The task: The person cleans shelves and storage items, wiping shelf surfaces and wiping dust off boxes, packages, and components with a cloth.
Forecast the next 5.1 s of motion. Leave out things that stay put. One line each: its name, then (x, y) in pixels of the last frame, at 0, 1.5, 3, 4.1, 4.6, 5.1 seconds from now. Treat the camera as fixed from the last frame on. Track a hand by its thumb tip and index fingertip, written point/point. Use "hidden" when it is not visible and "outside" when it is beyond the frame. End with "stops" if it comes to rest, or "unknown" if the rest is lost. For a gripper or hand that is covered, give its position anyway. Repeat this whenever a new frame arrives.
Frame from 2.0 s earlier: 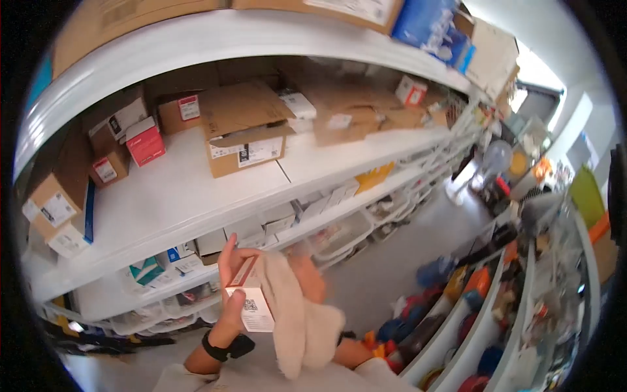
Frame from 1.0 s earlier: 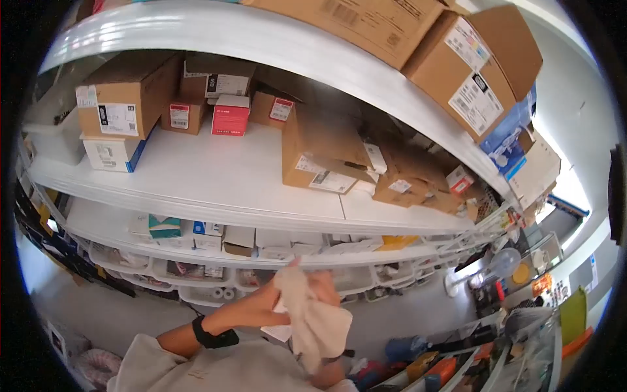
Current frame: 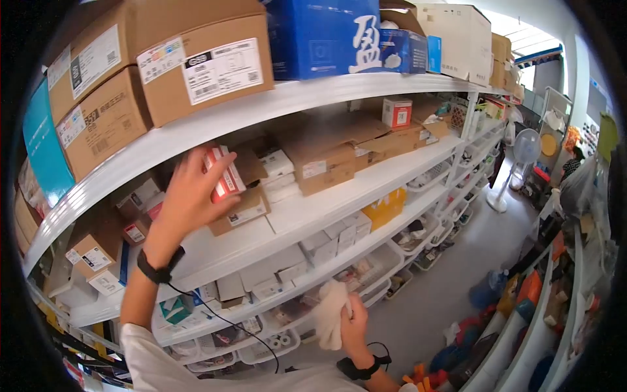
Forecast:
beige cloth: (331, 314) (436, 245) (486, 223) (465, 227) (445, 240) (437, 244)
small red and white box: (397, 113) (399, 111) (476, 219) (443, 228) (422, 234) (415, 236)
left hand: (233, 202)/(227, 159) (397, 117)/(375, 103) (473, 230)/(463, 213) (456, 243)/(429, 218) (413, 223)/(409, 217) (410, 235)/(410, 231)
right hand: (340, 307)/(342, 297) (442, 239)/(439, 231) (480, 216)/(474, 214) (450, 232)/(450, 220) (448, 238)/(446, 224) (440, 250)/(442, 231)

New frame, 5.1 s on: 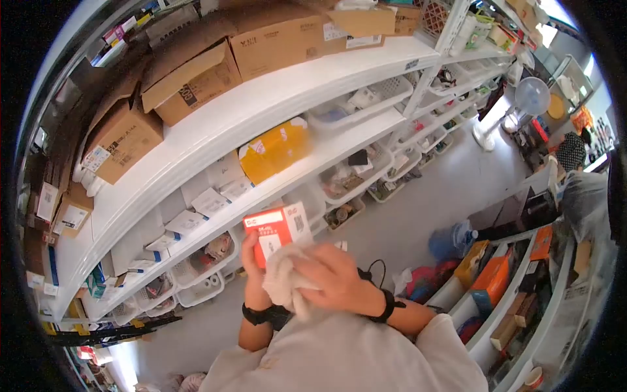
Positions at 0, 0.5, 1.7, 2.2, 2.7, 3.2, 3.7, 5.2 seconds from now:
beige cloth: (285, 277) (323, 244) (459, 185) (461, 182) (469, 181) (479, 182) (499, 183) (512, 205)
small red and white box: (277, 231) (255, 195) (286, 4) stops
small white bottle: hidden hidden hidden hidden hidden (395, 106) (479, 170) (516, 188)
left hand: (250, 241)/(268, 221) (238, 222)/(203, 183) (388, 125)/(387, 104) (373, 117)/(363, 107) (316, 131)/(315, 119) (403, 111)/(389, 101) (479, 163)/(477, 164) (519, 171)/(503, 155)
right hand: (301, 281)/(298, 259) (323, 240)/(331, 220) (462, 187)/(465, 172) (466, 182)/(466, 168) (476, 183)/(478, 169) (484, 184)/(486, 170) (495, 189)/(506, 170) (505, 211)/(522, 197)

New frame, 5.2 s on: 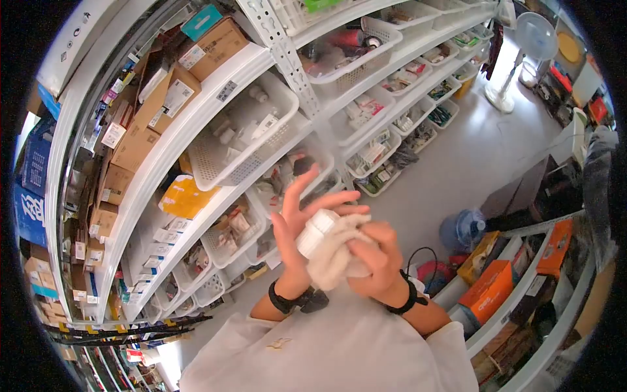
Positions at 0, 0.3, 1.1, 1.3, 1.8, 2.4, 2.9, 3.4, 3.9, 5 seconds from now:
beige cloth: (338, 253) (323, 247) (335, 211) (349, 197) (392, 163) (448, 156) (448, 132) (443, 107) (453, 103) (465, 92)
small white printed box: hidden hidden hidden hidden hidden hidden (358, 112) (427, 107) (444, 96) (451, 101)
left hand: (263, 216)/(313, 169) (297, 212)/(325, 177) (232, 151)/(229, 150) (235, 157)/(231, 147) (365, 172)/(366, 161) (348, 122)/(344, 122) (354, 110)/(346, 112) (423, 108)/(422, 107) (447, 97)/(432, 86) (439, 86)/(452, 93)
right hand: (339, 258)/(349, 243) (334, 253)/(335, 231) (344, 210)/(344, 191) (356, 201)/(359, 183) (399, 167)/(403, 153) (453, 160)/(454, 152) (453, 138)/(455, 128) (447, 113)/(450, 100) (451, 109)/(455, 94) (470, 103)/(471, 87)

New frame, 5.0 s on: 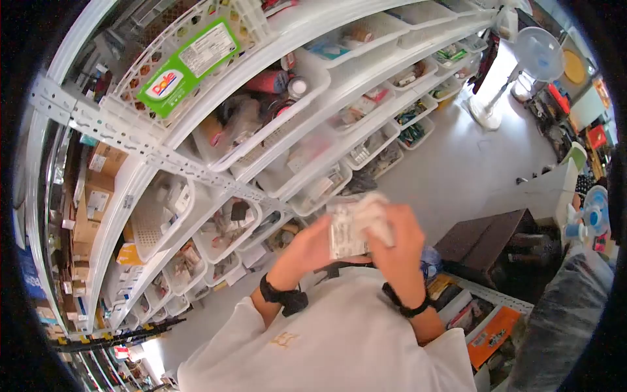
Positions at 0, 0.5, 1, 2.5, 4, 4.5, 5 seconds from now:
beige cloth: (372, 218) (345, 232) (328, 242) (399, 220) (436, 113) (404, 121) (428, 121)
small white printed box: (346, 229) (343, 205) (320, 193) hidden hidden hidden hidden
white plastic switch panel: hidden hidden hidden hidden (413, 134) (386, 121) (372, 124)
left hand: (327, 213)/(360, 206) (313, 194)/(348, 181) (297, 199)/(322, 171) (319, 144)/(319, 130) (411, 123)/(397, 127) (377, 118)/(377, 126) (383, 127)/(364, 117)
right hand: (375, 234)/(383, 211) (349, 233)/(352, 214) (330, 228)/(334, 214) (405, 217)/(411, 216) (436, 116)/(438, 113) (402, 122)/(401, 114) (431, 111)/(433, 112)

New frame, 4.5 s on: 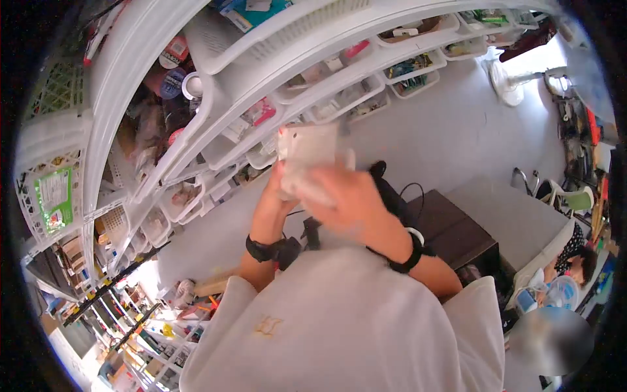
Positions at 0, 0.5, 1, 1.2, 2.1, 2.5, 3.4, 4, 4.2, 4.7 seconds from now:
beige cloth: (313, 188) (379, 162) (435, 186) (444, 173) (453, 117) (485, 114) (513, 79) (534, 57) (540, 62) (559, 97)
white plastic switch panel: (309, 149) (305, 127) (331, 64) hidden hidden hidden hidden hidden hidden hidden
white square wall socket: hidden hidden hidden hidden hidden hidden (416, 29) (516, 64) (521, 62) (536, 99)
left hand: (280, 166)/(302, 144) (318, 138)/(300, 110) (333, 72)/(323, 50) (328, 97)/(320, 73) (379, 83)/(374, 90) (418, 32)/(421, 27) (421, 31)/(397, 19) (517, 64)/(511, 66) (532, 73)/(512, 62) (551, 114)/(523, 89)
right hand: (309, 192)/(314, 172) (389, 150)/(397, 144) (450, 175)/(452, 177) (456, 161)/(457, 164) (457, 110)/(458, 112) (489, 108)/(488, 112) (516, 76)/(514, 79) (535, 56)/(531, 53) (542, 70)/(537, 60) (557, 91)/(556, 80)

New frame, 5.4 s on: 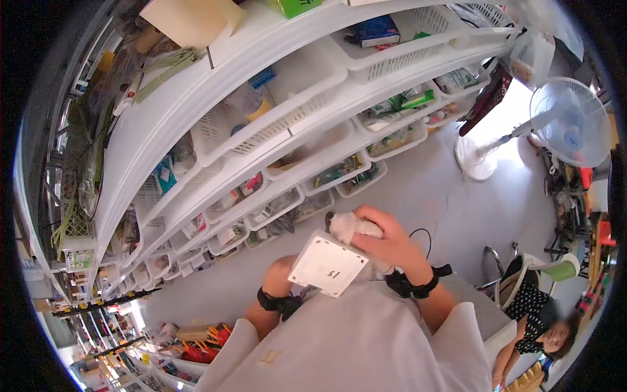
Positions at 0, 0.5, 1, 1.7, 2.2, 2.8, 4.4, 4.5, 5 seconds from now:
beige cloth: (353, 233) (330, 227) (331, 216) (334, 225) (340, 212) (322, 235) (327, 224) (336, 220) (382, 226)
white square wall socket: (328, 264) (317, 253) (322, 245) (311, 229) (306, 230) (302, 222) (298, 235) (303, 220) (307, 156)
left hand: (290, 263)/(316, 257) (307, 218)/(334, 218) (307, 217)/(331, 208) (298, 217)/(330, 204) (289, 214)/(316, 195) (280, 214)/(311, 192) (283, 223)/(293, 201) (285, 204)/(305, 198) (313, 160)/(300, 144)
right hand: (354, 236)/(354, 216) (322, 246)/(325, 228) (325, 234)/(330, 218) (316, 255)/(321, 237) (321, 239)/(328, 222) (313, 264)/(313, 247) (324, 227)/(330, 211) (337, 225)/(344, 210) (380, 226)/(390, 219)

